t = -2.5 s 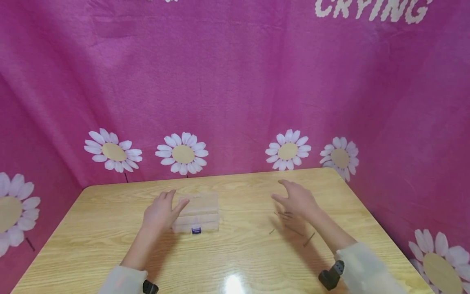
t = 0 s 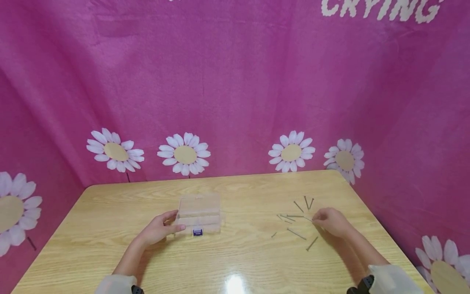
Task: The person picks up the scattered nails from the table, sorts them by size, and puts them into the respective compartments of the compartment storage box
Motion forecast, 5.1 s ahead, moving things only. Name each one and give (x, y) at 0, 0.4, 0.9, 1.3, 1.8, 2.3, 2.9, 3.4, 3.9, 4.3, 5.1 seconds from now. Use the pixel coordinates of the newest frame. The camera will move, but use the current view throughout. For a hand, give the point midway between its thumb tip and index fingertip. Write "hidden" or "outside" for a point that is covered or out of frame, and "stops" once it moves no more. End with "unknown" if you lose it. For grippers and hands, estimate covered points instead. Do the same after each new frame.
long metal nail: (308, 219) (308, 219) (307, 218) (302, 217) (294, 215) (283, 213) (265, 212) (251, 211) (236, 212) (223, 213) (200, 218)
right hand: (312, 219) (313, 217) (312, 217) (307, 216) (299, 214) (288, 211) (271, 209) (257, 209) (244, 209) (231, 211) (209, 216)

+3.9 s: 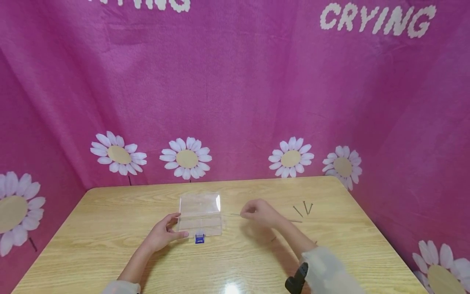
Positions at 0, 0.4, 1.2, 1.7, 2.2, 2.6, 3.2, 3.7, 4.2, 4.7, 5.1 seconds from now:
long metal nail: (236, 215) (224, 216) (201, 221) (188, 223) (185, 231) stops
right hand: (244, 212) (232, 214) (210, 219) (198, 221) (195, 223) (194, 225) (201, 221) (215, 217) (237, 215) (264, 216) (281, 221)

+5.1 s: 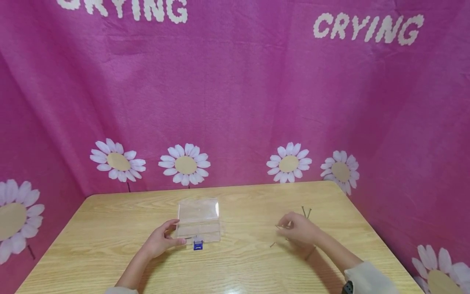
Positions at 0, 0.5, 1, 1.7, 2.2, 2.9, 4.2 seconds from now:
long metal nail: (294, 243) (294, 243) (294, 243) (292, 241) (290, 240) (284, 233) (257, 228)
right hand: (279, 226) (290, 235) (294, 238) (296, 239) (296, 237) (290, 230) (264, 224)

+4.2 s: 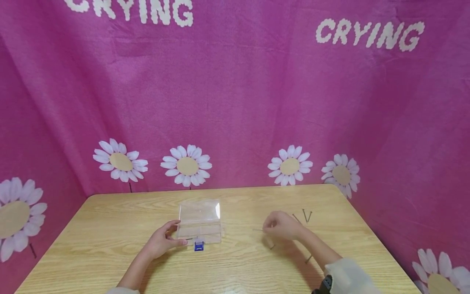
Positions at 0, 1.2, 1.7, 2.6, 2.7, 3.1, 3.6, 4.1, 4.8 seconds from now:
long metal nail: (258, 229) (229, 226) (217, 227) (198, 231) (196, 232) (190, 233) (186, 236) (184, 236) (190, 239)
right hand: (266, 226) (237, 225) (225, 224) (208, 229) (207, 230) (200, 230) (196, 232) stops

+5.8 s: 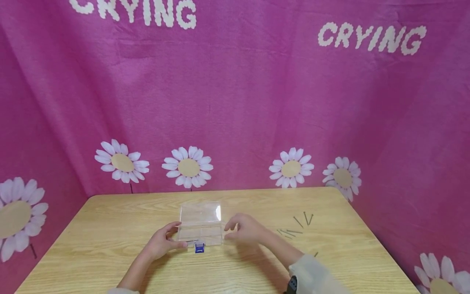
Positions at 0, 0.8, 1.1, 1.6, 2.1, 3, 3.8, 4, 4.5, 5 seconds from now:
long metal nail: (312, 259) (312, 259) (312, 259) (312, 259) (312, 259) (307, 255) (300, 251) (298, 250) (286, 245) (269, 237)
right hand: (229, 230) (265, 234) (279, 238) (301, 246) (311, 251) (312, 250) (306, 246) (304, 245) (293, 241) (276, 234)

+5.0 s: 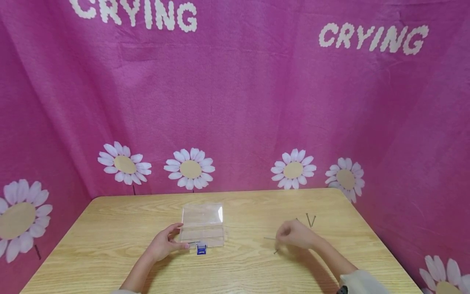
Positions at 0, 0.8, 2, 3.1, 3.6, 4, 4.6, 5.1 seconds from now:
long metal nail: (270, 238) (237, 232) (204, 235) (190, 238) (189, 242) stops
right hand: (278, 235) (246, 228) (215, 233) (201, 234) (200, 234) (204, 231) (223, 218) (250, 211)

